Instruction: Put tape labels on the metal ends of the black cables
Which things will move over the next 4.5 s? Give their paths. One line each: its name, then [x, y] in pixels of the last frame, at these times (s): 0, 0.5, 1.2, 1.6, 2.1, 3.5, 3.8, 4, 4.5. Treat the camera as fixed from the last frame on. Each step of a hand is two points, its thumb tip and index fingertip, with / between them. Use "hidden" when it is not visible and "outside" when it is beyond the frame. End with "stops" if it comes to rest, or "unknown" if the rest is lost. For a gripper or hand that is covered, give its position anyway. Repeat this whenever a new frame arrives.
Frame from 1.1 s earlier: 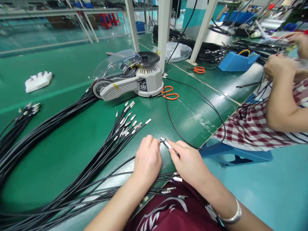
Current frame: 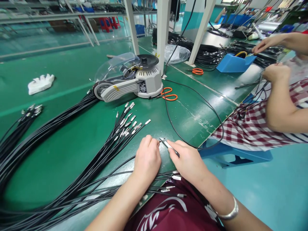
craft knife with silver tip: [170, 147] [178, 141] [199, 123] stops
black cable with metal end: [160, 141] [161, 141] [159, 141] [158, 149] [161, 147] [143, 130] [137, 127] [136, 128] [151, 136]
small yellow tape label: hidden hidden hidden hidden hidden hidden [133, 74] [130, 74] [155, 138]
left hand: [156, 143]/[159, 149] [157, 144]/[160, 139] [158, 144]/[162, 141] [157, 145]/[155, 149] [160, 147]/[163, 148] [143, 135]/[147, 134] [137, 135]/[139, 129] [136, 135]/[139, 128] [148, 143]/[147, 135]
right hand: [171, 148]/[165, 141] [182, 143]/[176, 135] [165, 138]/[164, 139] [167, 145]/[167, 149] [164, 140]/[167, 142] [142, 65]/[142, 74] [135, 70]/[134, 75] [133, 68]/[132, 72] [156, 142]/[157, 145]

